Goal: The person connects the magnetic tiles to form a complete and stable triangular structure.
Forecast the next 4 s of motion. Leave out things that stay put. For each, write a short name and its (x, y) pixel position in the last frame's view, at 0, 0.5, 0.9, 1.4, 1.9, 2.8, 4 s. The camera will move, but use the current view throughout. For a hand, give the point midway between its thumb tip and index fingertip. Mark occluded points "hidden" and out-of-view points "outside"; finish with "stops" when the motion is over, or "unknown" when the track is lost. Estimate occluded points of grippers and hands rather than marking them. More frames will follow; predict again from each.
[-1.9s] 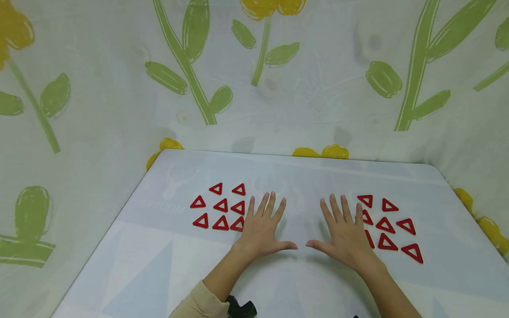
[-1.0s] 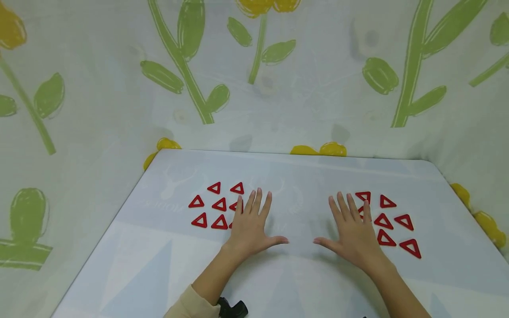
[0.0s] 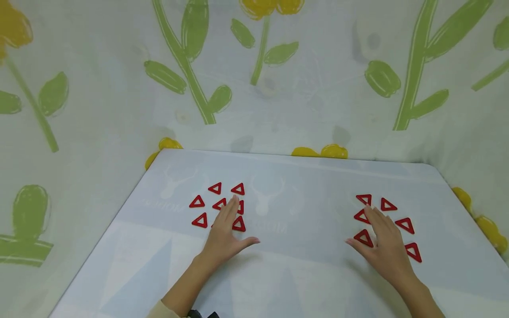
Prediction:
red triangular magnetic tile: (239, 225) (239, 225) (239, 225) (239, 224) (242, 225) (254, 226) (267, 226)
red triangular magnetic tile: (363, 238) (363, 238) (363, 238) (363, 237) (359, 237) (348, 238) (333, 236)
left hand: (247, 220) (239, 222) (240, 224) (237, 226) (240, 227) (251, 229) (266, 228)
right hand: (354, 224) (364, 229) (365, 235) (364, 242) (361, 243) (350, 242) (335, 239)

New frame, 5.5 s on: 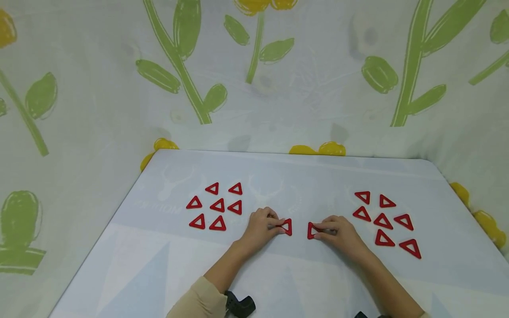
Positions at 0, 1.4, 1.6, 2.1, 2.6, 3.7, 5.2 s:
right hand: (314, 232) (306, 229) (306, 230) (307, 230) (311, 227) (346, 214) (360, 214)

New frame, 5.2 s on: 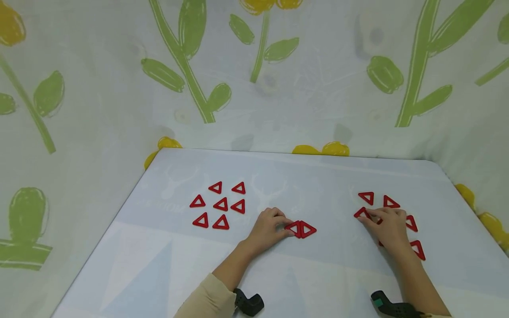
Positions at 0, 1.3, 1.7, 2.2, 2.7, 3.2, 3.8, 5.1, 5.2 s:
red triangular magnetic tile: (363, 215) (345, 221) (338, 224) (332, 226) (322, 228) (316, 230) (313, 231) stops
right hand: (364, 215) (346, 222) (339, 225) (332, 228) (324, 231) (317, 233) (314, 235) (351, 230) (358, 230)

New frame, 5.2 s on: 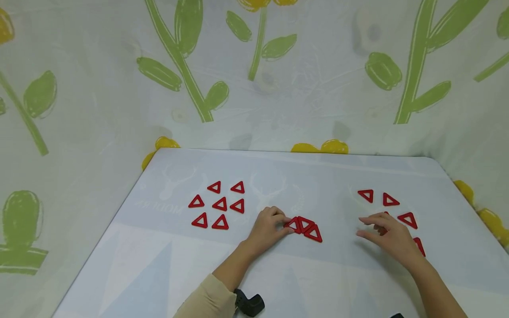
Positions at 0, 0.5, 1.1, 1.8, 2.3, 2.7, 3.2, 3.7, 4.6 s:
red triangular magnetic tile: (387, 237) (387, 237) (387, 237) (379, 236) (371, 234) (364, 232) (355, 229) (347, 227) (333, 224)
right hand: (358, 228) (385, 231) (389, 240) (379, 240) (371, 237) (364, 234) (354, 231) (346, 229) (333, 226)

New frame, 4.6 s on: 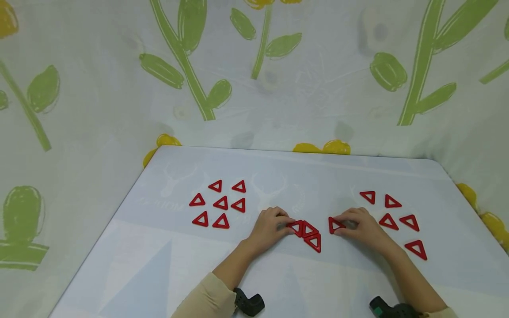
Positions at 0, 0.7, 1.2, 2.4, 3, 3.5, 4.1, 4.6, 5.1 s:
red triangular magnetic tile: (335, 225) (324, 221) (321, 222) (318, 223) (317, 226) (316, 226) stops
right hand: (335, 227) (327, 223) (321, 223) (318, 227) (315, 229) (315, 228) (318, 227) (319, 227) (318, 223)

